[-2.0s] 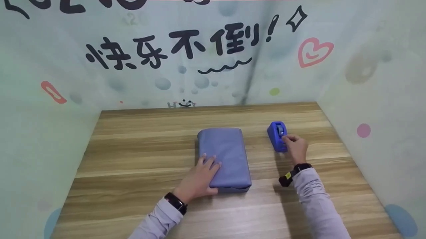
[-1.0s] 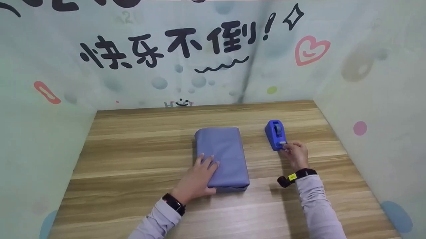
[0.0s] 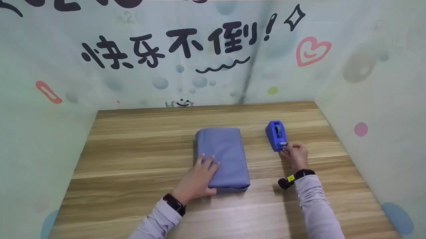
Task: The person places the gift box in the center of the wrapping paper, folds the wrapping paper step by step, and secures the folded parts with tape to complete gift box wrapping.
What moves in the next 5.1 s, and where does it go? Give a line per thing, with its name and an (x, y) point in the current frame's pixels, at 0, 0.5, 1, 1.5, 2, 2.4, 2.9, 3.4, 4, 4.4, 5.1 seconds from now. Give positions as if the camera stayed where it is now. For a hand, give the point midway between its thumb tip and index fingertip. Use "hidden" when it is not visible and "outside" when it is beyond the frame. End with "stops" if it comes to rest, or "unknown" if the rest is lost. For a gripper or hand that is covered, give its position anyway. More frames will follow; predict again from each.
piece of clear tape: (284, 147) (284, 150) (275, 153) (229, 185) hidden hidden hidden hidden hidden hidden hidden
right hand: (287, 143) (286, 145) (275, 147) (229, 181) (220, 185) (222, 180) (223, 178) (226, 176) (227, 178) (228, 179) (224, 181)

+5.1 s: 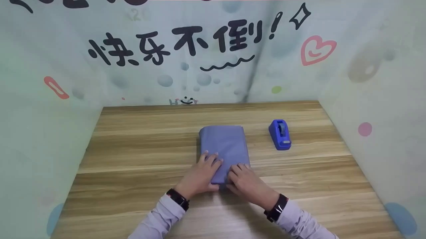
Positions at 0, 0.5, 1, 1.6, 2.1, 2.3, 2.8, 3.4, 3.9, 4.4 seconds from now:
gift box in blue wrapping paper: (225, 157) (225, 157) (225, 157) (230, 160) (230, 160) (230, 160) (231, 163) stops
left hand: (220, 169) (220, 168) (202, 155) (204, 154) (211, 144) (211, 144) (208, 142) stops
right hand: (227, 178) (232, 162) (243, 156) (252, 156) (248, 145) (250, 143) (253, 143) (255, 153) (263, 141) (253, 142)

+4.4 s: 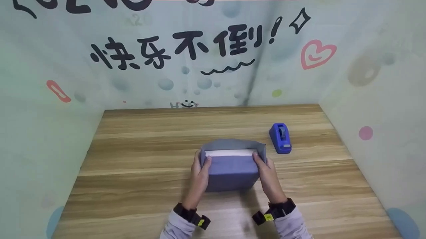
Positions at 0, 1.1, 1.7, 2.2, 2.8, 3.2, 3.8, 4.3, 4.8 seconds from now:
left hand: (204, 147) (248, 164) (247, 166) (248, 167) (249, 166) (248, 163) (246, 165) (245, 164) (221, 162)
right hand: (253, 146) (254, 151) (269, 131) (254, 153) (255, 148) (252, 143) (242, 134) (250, 138) (247, 150)

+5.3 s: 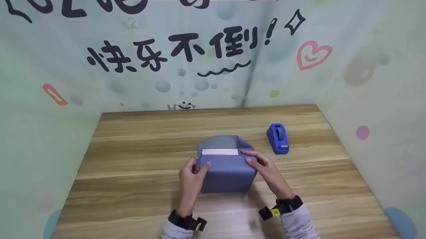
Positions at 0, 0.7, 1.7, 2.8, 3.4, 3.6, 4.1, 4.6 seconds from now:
left hand: (203, 162) (210, 160) (210, 152) (224, 140) (208, 150) stops

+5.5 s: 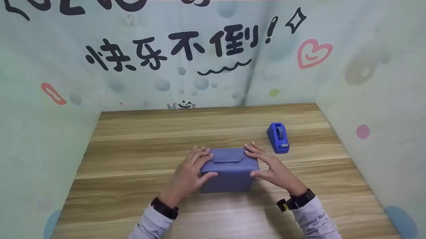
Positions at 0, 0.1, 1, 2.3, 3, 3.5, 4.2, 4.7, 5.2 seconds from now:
left hand: (214, 159) (214, 160) (219, 161) (221, 160) (210, 167) stops
right hand: (246, 157) (244, 160) (245, 158) (244, 157) (244, 159) (243, 160) (283, 139) stops

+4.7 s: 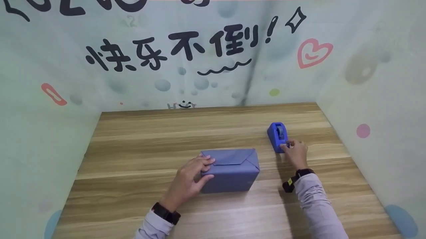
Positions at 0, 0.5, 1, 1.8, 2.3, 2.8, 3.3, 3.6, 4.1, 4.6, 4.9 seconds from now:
piece of clear tape: hidden hidden hidden hidden (286, 148) (286, 152) (281, 152) (265, 151) (229, 164) (224, 166) (224, 166)
right hand: (283, 138) (281, 139) (282, 133) (289, 138) (288, 145) (288, 146) (284, 146) (269, 142) (233, 154) (229, 158) (230, 158)

